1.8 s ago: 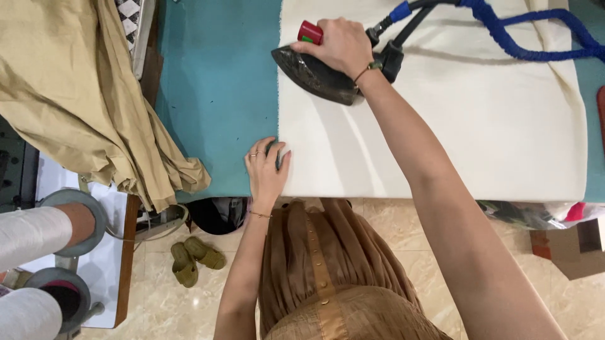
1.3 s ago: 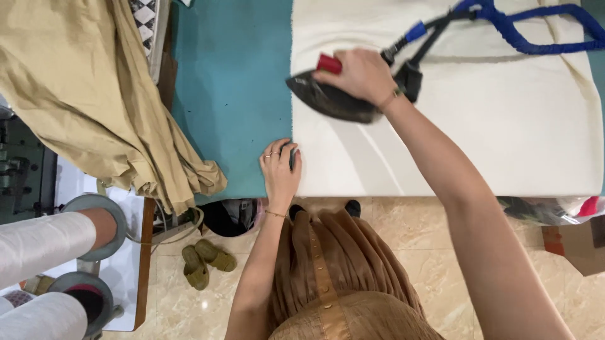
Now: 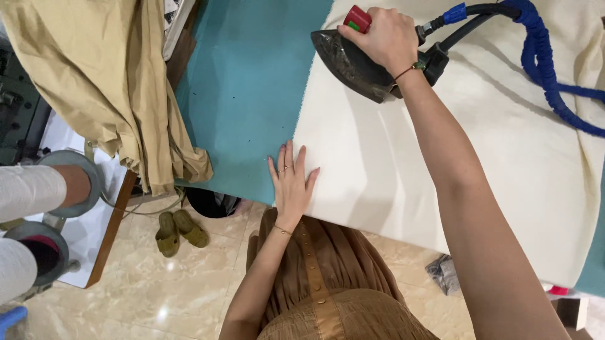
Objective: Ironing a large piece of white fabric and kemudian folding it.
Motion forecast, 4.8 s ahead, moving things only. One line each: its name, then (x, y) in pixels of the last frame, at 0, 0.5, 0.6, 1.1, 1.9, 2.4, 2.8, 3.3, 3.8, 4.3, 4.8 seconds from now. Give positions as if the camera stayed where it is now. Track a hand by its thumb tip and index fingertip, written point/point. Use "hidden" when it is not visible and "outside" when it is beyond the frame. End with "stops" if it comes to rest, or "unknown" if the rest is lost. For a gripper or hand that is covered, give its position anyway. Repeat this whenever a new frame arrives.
black steam iron with red handle: (367, 59) (373, 58) (371, 71) (364, 161) (363, 80) (372, 58) (370, 59) (364, 168) (383, 148) (394, 74) (397, 77)
left hand: (318, 168)/(301, 147) (313, 166)/(307, 158) (312, 166)/(308, 160) (308, 166)/(306, 161) (310, 168)/(308, 162) (311, 167)/(310, 162) (311, 168)/(309, 163) (298, 167)/(291, 153) (298, 168)/(293, 156) (322, 171)/(311, 159) (341, 180)/(320, 159)
right hand: (340, 29)/(369, 28) (349, 28)/(365, 17) (344, 45)/(371, 42) (335, 162)/(363, 148) (337, 58)/(366, 56) (349, 32)/(371, 21) (348, 32)/(369, 19) (338, 162)/(364, 158) (358, 141)/(382, 137) (366, 45)/(394, 52) (368, 49)/(391, 44)

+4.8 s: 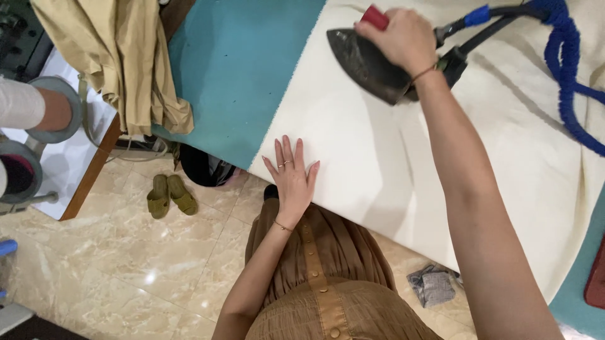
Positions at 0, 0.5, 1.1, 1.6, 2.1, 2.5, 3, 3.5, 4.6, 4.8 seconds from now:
black steam iron with red handle: (383, 61) (385, 180) (418, 95) (424, 61) (429, 100) (424, 107) (402, 138) (368, 131) (353, 117) (345, 137)
left hand: (318, 163)/(299, 140) (321, 160)/(304, 136) (361, 190)/(351, 165) (354, 202)/(350, 184) (361, 206)/(356, 186) (351, 211)/(344, 208) (335, 205)/(329, 191) (293, 154)/(256, 147) (265, 151)/(263, 150) (270, 158)/(272, 156)
right hand: (354, 29)/(380, 27) (359, 177)/(385, 173) (392, 75)/(421, 74) (396, 37)/(425, 35) (403, 84)/(420, 76) (400, 94)/(425, 94) (377, 127)/(404, 123) (339, 121)/(369, 118) (327, 111)/(351, 109) (316, 135)/(342, 125)

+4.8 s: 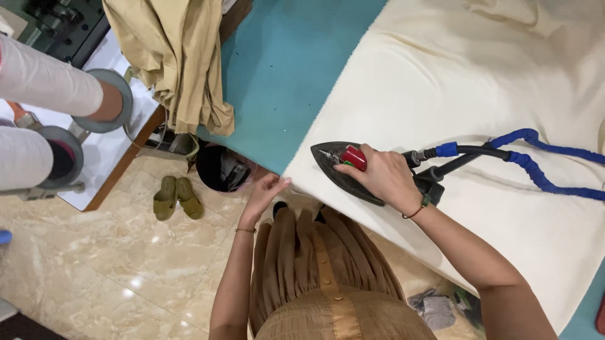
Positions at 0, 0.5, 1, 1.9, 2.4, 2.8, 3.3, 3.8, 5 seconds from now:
black steam iron with red handle: (366, 172) (358, 107) (348, 118) (380, 69) (388, 67) (387, 175) (436, 136) (464, 90) (471, 218)
left hand: (286, 179)/(287, 178) (284, 185)/(284, 185) (277, 180)/(278, 180) (275, 176)/(270, 172) (271, 169)/(258, 166) (326, 183)/(324, 175) (369, 194)/(364, 162) (371, 193)/(369, 167) (390, 220)/(390, 210)
right hand: (338, 167)/(362, 159) (334, 82)/(360, 92) (325, 96)/(350, 103) (362, 37)/(389, 41) (367, 35)/(393, 39) (363, 169)/(387, 172) (420, 118)/(444, 122) (446, 65)/(472, 66) (459, 203)/(477, 210)

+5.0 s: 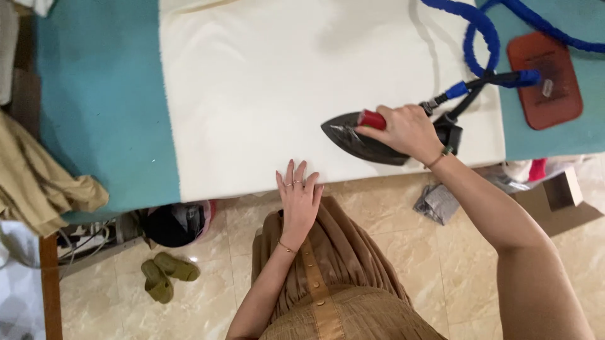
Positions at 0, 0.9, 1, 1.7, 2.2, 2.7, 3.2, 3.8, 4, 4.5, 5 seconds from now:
black steam iron with red handle: (380, 137) (400, 40) (399, 29) (411, 71) (361, 31) (350, 13) (341, 18) (380, 130) (392, 141) (508, 137) (577, 126)
left hand: (321, 185)/(315, 177) (387, 172)/(381, 159) (388, 169)/(382, 157) (382, 161)/(378, 155) (365, 159)/(360, 151) (363, 159)/(345, 141) (362, 159)/(348, 144) (307, 171)/(303, 159) (282, 167)/(258, 150) (278, 163)/(257, 152) (286, 167)/(265, 158)
right hand: (359, 133)/(383, 125) (362, 24)/(389, 17) (360, 11)/(384, 4) (373, 88)/(394, 74) (323, 17)/(348, 11) outside outside (350, 151)/(368, 133) (363, 168)/(370, 142) (476, 138)/(479, 123) (551, 106)/(568, 102)

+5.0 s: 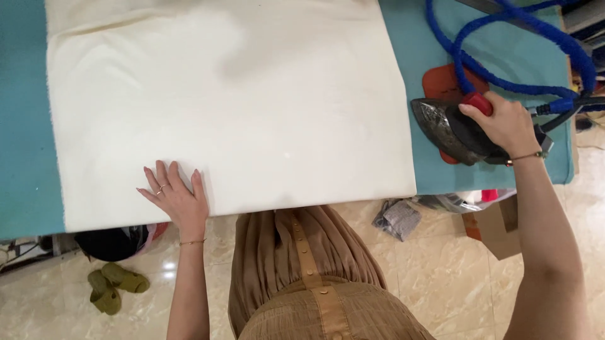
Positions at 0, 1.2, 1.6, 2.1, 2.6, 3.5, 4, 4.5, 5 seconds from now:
black steam iron with red handle: (471, 130) (482, 125) stops
large white fabric: (227, 80) (227, 80) (227, 80) (217, 76) (220, 67) (219, 74) (222, 74) (224, 74) (220, 83)
left hand: (196, 173)/(174, 164) (70, 225)/(63, 226) (238, 141)/(226, 125) (282, 85)/(273, 64) (280, 55)/(273, 36) (279, 39)/(274, 16) (278, 41)/(273, 18) (275, 39)/(270, 17) (290, 46)/(280, 20)
right hand: (461, 109)/(481, 105) (423, 190)/(426, 198) (396, 110)/(399, 115) outside outside outside unknown

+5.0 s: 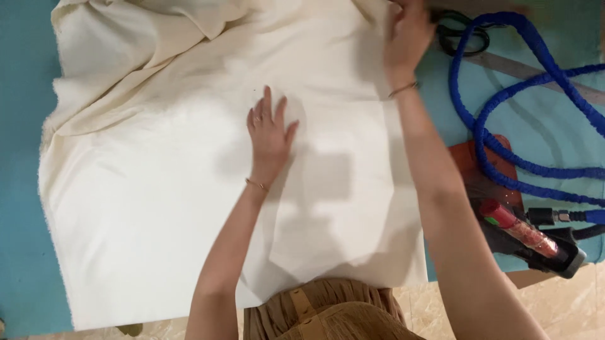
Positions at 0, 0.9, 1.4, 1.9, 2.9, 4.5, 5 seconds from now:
black steam iron with red handle: (512, 234) (512, 234) (472, 210) (370, 274) (373, 171) (310, 200) (262, 202)
left hand: (297, 123)/(285, 100) (339, 217)/(335, 192) (336, 270)/(338, 252) (335, 270)/(338, 249) (338, 269)/(335, 253) outside unknown
right hand: (393, 22)/(399, 10) (456, 182)/(484, 143) (481, 188)/(498, 175) (360, 234)/(379, 204) (370, 102)/(395, 106) (303, 130)/(327, 119) (238, 125)/(256, 105)

